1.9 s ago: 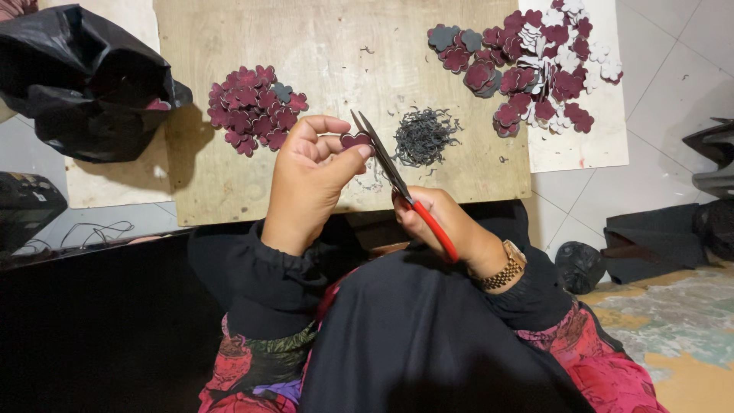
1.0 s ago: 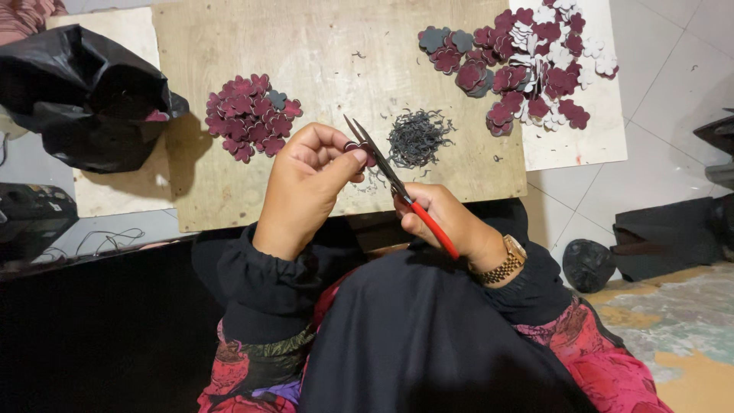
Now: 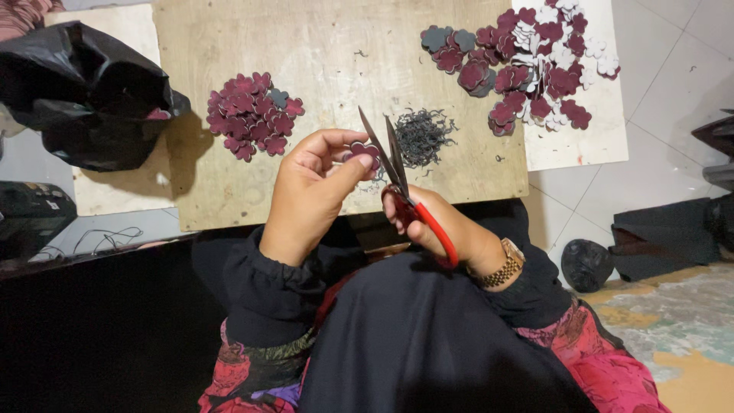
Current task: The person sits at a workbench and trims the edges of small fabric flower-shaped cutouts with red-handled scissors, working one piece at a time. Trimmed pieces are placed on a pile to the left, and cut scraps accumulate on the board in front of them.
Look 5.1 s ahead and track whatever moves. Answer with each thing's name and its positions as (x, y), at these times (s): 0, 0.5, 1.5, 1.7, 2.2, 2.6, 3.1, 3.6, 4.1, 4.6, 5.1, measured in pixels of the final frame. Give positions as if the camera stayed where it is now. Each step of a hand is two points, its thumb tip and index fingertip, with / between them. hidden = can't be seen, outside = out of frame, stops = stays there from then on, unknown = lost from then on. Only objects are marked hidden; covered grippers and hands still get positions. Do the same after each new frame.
red-handled scissors: (405, 195) (378, 163) (425, 139) (445, 133) (453, 126) (441, 125) stops
maroon fabric flower cutout: (362, 156) (357, 141) (343, 134) (346, 140) hidden hidden hidden hidden hidden hidden hidden
left hand: (363, 162)/(363, 141) (361, 142)/(352, 129) (314, 131)/(340, 122) (342, 144)/(345, 137) (305, 131)/(255, 122) (368, 157)/(333, 115) (416, 147)/(414, 107) (414, 133)/(404, 100) (411, 135)/(405, 111) (391, 208)/(385, 207) (341, 170)/(352, 163)
right hand: (412, 231)/(388, 216) (380, 184)/(377, 180) (430, 149)/(411, 156) (451, 137)/(430, 144) (447, 123)/(432, 136) (422, 126)/(422, 137) (422, 121)/(421, 132) (420, 129)/(420, 143) stops

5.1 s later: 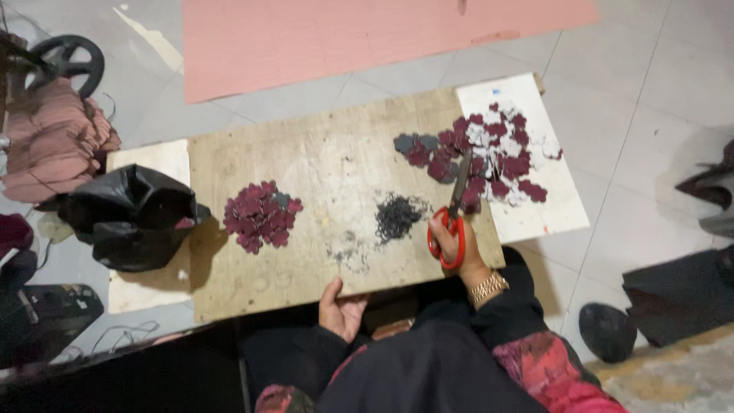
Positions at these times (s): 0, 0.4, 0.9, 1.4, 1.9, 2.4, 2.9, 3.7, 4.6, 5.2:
red-handled scissors: (453, 212) (452, 213) (454, 216) (413, 214) (417, 224) (420, 226) (424, 211) (429, 200) (437, 162) (440, 188)
left hand: (336, 272)/(350, 260) (338, 278)/(350, 264) (336, 279)/(351, 268) (366, 254)/(348, 216) (381, 275)/(361, 227) (384, 271)/(365, 227) (377, 248)/(368, 225) (368, 252)/(352, 218) (372, 240)/(348, 204) (372, 238)/(347, 201)
right hand: (431, 219)/(434, 235) (430, 220)/(435, 237) (431, 222)/(432, 237) (397, 223)/(399, 233) (395, 238)/(403, 245) (392, 233)/(397, 238) (388, 223)/(392, 228) (410, 226)/(414, 231) (428, 176)/(441, 173) (429, 186)/(444, 183)

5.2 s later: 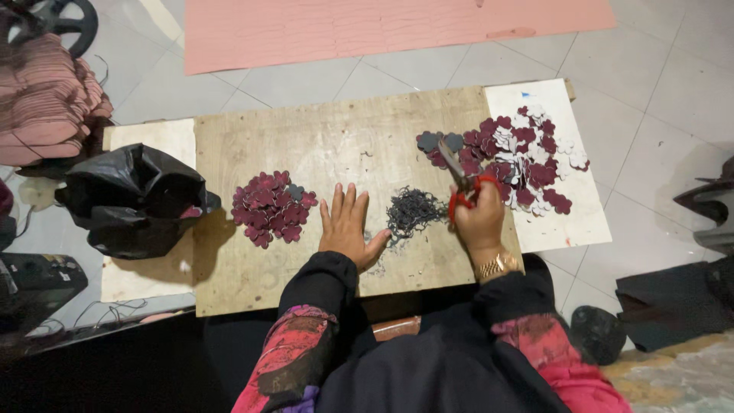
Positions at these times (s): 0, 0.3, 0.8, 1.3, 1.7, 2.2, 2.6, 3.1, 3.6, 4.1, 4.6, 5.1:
red-handled scissors: (464, 186) (460, 188) (464, 184) (459, 185) (461, 205) (465, 199) (437, 243) (426, 252) (428, 252) (429, 254) stops
maroon fabric flower cutout: hidden (449, 190) (450, 188) (449, 190) (440, 195) (419, 204) (394, 194) (407, 209) (409, 210) (405, 213) (409, 222) (407, 229)
left hand: (388, 233)/(363, 192) (419, 217)/(394, 168) (429, 217)/(426, 195) (427, 203)/(412, 175) (400, 186)/(401, 180) (409, 207)/(410, 199) (388, 203)/(388, 198) (402, 220)/(397, 214) (406, 224)/(400, 217) (403, 223)/(396, 217) (404, 230)/(400, 226) (407, 232)/(403, 227)
right hand: (453, 182)/(470, 180) (446, 184)/(461, 181) (448, 180)/(463, 176) (450, 189)/(461, 179) (443, 195)/(457, 190) (433, 211)/(447, 207) (432, 264)/(412, 242) (420, 275)/(400, 244) (427, 272)/(409, 260) (428, 269)/(421, 275) (429, 277)/(410, 264) (434, 282)/(408, 271)

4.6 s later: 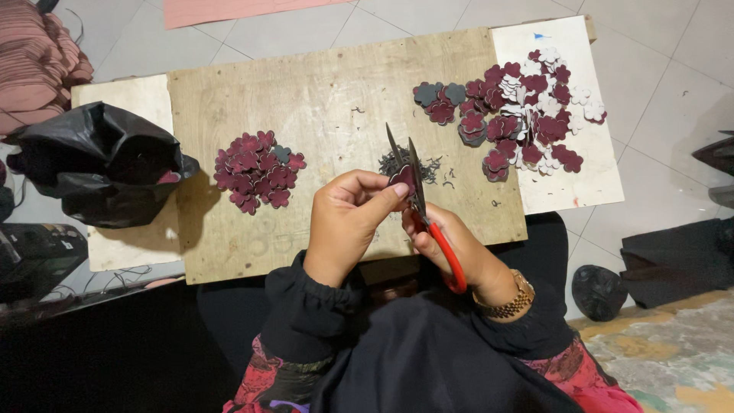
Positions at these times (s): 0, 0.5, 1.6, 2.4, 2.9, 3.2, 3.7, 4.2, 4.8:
maroon fabric flower cutout: (401, 181) (399, 189) (413, 200) (396, 195) (393, 193) (386, 189) (385, 188) (390, 189) (392, 189)
left hand: (396, 190)/(392, 187) (398, 192)/(394, 187) (407, 201)/(405, 203) (392, 193)/(392, 190) (388, 189)/(388, 187) (383, 183)/(382, 178) (386, 188)/(383, 179) (392, 188)/(388, 181) (395, 189)/(391, 184)
right hand: (422, 241)/(403, 227) (427, 246)/(402, 235) (424, 247)/(399, 229) (420, 242)/(407, 242) (417, 239)/(409, 242) (411, 239)/(411, 245) (417, 245)/(407, 244) (420, 242)/(408, 242) (422, 240)/(394, 226)

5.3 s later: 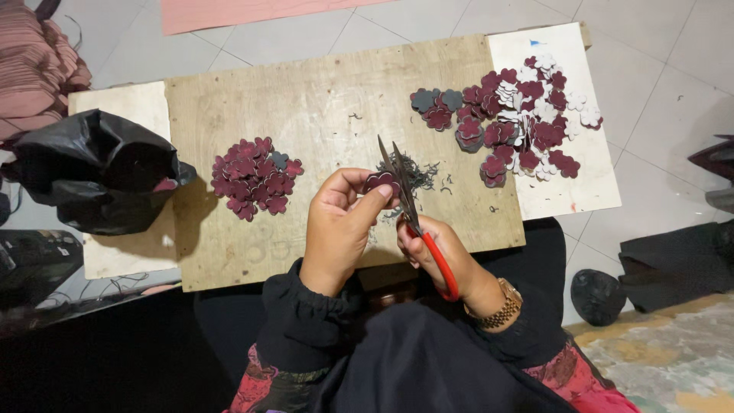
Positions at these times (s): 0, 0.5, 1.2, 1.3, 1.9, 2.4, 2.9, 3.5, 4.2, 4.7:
maroon fabric flower cutout: (382, 188) (376, 180) (383, 186) (383, 186) (390, 192) (403, 203) (410, 204) (413, 203) (400, 199) (401, 199)
left hand: (383, 189)/(379, 179) (373, 185)/(359, 161) (383, 192)/(357, 170) (382, 192)/(356, 169) (386, 198)/(363, 172) (401, 210)/(395, 199) (405, 206)/(404, 205) (406, 203)/(406, 207) (394, 195)/(392, 195) (394, 197)/(392, 192)
right hand: (415, 243)/(407, 249) (408, 245)/(407, 253) (415, 252)/(405, 252) (416, 251)/(406, 253) (414, 257)/(402, 250) (432, 258)/(391, 243) (429, 256)/(398, 237) (428, 248)/(402, 233) (424, 250)/(403, 241) (423, 246)/(408, 244)

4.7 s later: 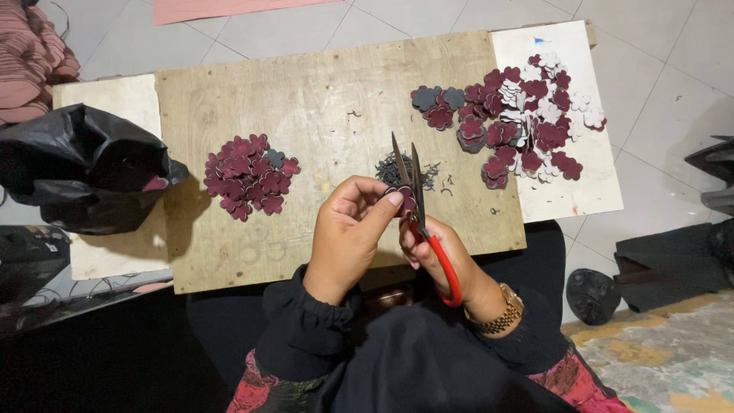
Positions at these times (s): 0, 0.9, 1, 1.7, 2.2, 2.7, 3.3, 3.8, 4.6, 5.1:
maroon fabric flower cutout: (400, 201) (390, 199) (389, 199) (375, 183) (384, 185) (387, 188) (387, 189) (396, 197) (397, 210) (403, 217)
left hand: (393, 198)/(391, 194) (384, 194)/(381, 188) (384, 194)/(380, 189) (375, 189)/(362, 167) (385, 192)/(360, 166) (389, 193)/(364, 165) (386, 197)/(361, 166) (395, 202)/(377, 177) (396, 211)/(390, 203) (402, 219)/(396, 216)
right hand: (423, 250)/(407, 247) (416, 250)/(406, 249) (415, 247)/(408, 250) (408, 247)/(406, 254) (415, 256)/(400, 252) (418, 254)/(407, 253) (415, 260)/(400, 254) (422, 261)/(399, 249) (425, 272)/(394, 250) (425, 272)/(393, 250)

